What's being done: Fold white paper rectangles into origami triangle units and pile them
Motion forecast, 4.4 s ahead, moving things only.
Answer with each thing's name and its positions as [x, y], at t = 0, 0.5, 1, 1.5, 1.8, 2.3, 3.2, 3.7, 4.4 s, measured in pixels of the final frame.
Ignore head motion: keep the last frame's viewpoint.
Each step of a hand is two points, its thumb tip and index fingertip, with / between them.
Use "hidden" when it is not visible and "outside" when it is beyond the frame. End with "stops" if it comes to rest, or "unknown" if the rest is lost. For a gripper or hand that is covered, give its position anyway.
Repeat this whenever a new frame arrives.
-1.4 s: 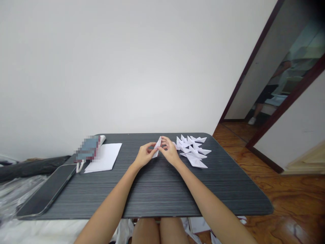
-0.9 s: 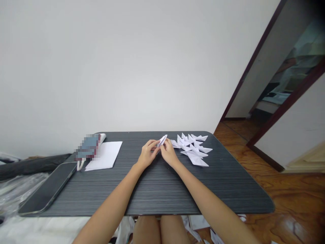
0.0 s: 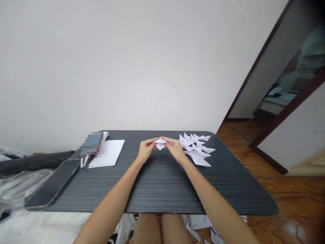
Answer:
left hand: [157, 142]/[159, 139] [160, 144]/[157, 140] [164, 149]/[161, 140] [161, 146]/[158, 138] [163, 148]/[157, 136] [162, 147]/[159, 136] [159, 143]/[160, 141] [159, 142]/[159, 142] [161, 145]/[162, 143]
right hand: [165, 144]/[160, 138] [165, 146]/[158, 141] [165, 142]/[163, 142] [162, 145]/[163, 149] [165, 143]/[163, 146] [165, 143]/[167, 146] [166, 145]/[164, 141] [165, 144]/[162, 140] [166, 144]/[164, 142]

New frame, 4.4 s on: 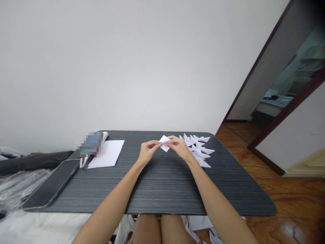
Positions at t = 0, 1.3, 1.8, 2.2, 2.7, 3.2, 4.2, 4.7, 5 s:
left hand: [162, 145]/[162, 143] [160, 144]/[160, 140] [162, 146]/[163, 145] [159, 145]/[163, 142] [160, 145]/[161, 149] [161, 145]/[163, 143] [161, 143]/[160, 151] [160, 143]/[161, 143] [159, 145]/[162, 142]
right hand: [166, 144]/[164, 143] [167, 143]/[168, 141] [165, 145]/[164, 143] [167, 145]/[165, 143] [165, 144]/[164, 149] [166, 144]/[160, 144] [164, 145]/[160, 150] [167, 145]/[163, 141] [169, 145]/[164, 143]

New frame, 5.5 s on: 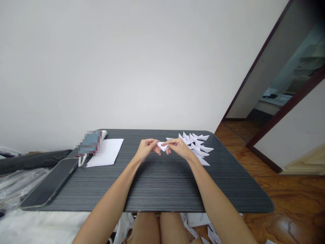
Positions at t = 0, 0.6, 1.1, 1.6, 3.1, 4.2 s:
left hand: [158, 140]/[162, 143] [158, 142]/[160, 142] [159, 144]/[161, 142] [159, 144]/[161, 143] [162, 143]/[166, 149] [164, 146]/[165, 150]
right hand: [167, 147]/[161, 146] [166, 142]/[163, 139] [168, 140]/[164, 141] [168, 140]/[165, 142] [164, 144]/[160, 144] [167, 139]/[165, 141]

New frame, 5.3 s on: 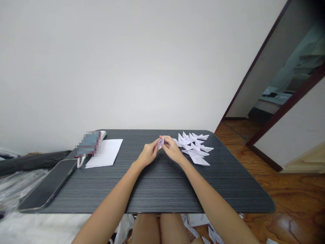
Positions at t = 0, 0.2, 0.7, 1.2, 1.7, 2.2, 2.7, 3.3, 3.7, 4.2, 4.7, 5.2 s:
left hand: [158, 146]/[162, 139] [157, 144]/[160, 139] [161, 143]/[157, 137] [164, 149]/[163, 142] [161, 144]/[161, 141] [160, 144]/[160, 144] [158, 142]/[159, 142] [154, 139]/[155, 135] [159, 146]/[161, 142] [160, 150]/[162, 144] [159, 146]/[161, 143] [160, 145]/[162, 145]
right hand: [162, 145]/[158, 137] [164, 143]/[158, 137] [162, 142]/[159, 137] [163, 142]/[161, 144] [161, 145]/[159, 143] [162, 144]/[161, 143] [164, 141]/[163, 141] [164, 147]/[163, 147] [167, 147]/[165, 148] [166, 145]/[164, 144] stops

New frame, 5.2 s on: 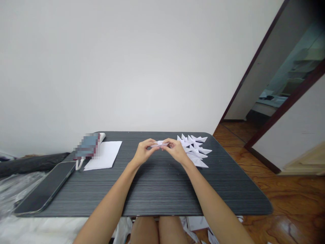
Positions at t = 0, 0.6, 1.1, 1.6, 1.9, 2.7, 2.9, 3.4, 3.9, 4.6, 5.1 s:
white origami paper boat: [159, 144] [160, 143] [160, 142] [160, 146] [161, 145] [159, 146] [158, 147] [157, 148] [158, 147] [169, 152] [173, 154]
left hand: [159, 147]/[161, 147] [159, 146]/[159, 138] [154, 140]/[156, 138] [160, 148]/[159, 142] [160, 146]/[159, 143] [156, 143]/[157, 148] [154, 141]/[156, 147] [156, 142]/[157, 147] [143, 137]/[149, 141] [121, 147]/[113, 146] [120, 144]/[115, 140]
right hand: [162, 147]/[162, 147] [162, 144]/[161, 139] [166, 140]/[163, 140] [161, 148]/[159, 149] [162, 147]/[161, 149] [158, 149]/[161, 151] [157, 150]/[160, 152] [156, 150]/[159, 152] [160, 147]/[160, 152] [172, 157]/[172, 157] [174, 146]/[175, 147]

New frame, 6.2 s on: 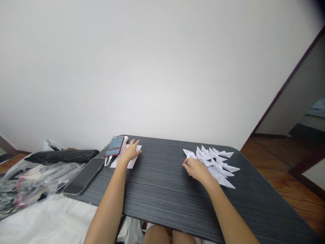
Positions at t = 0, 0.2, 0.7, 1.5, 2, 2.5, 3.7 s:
white rectangular paper sheet: [126, 157] [126, 157] [126, 157] [126, 157] [126, 157] [130, 157] [185, 144]
left hand: [140, 152]/[139, 142] [128, 166]/[137, 151] [133, 169]/[136, 158] [134, 170]/[135, 163] [134, 169]/[134, 162] [134, 166]/[134, 164] [166, 142]/[166, 143]
right hand: [184, 164]/[184, 166] [183, 165]/[183, 167] [183, 165]/[183, 167] [182, 166]/[183, 168] [182, 166]/[183, 168] [182, 166]/[183, 168] [190, 146]/[187, 142]

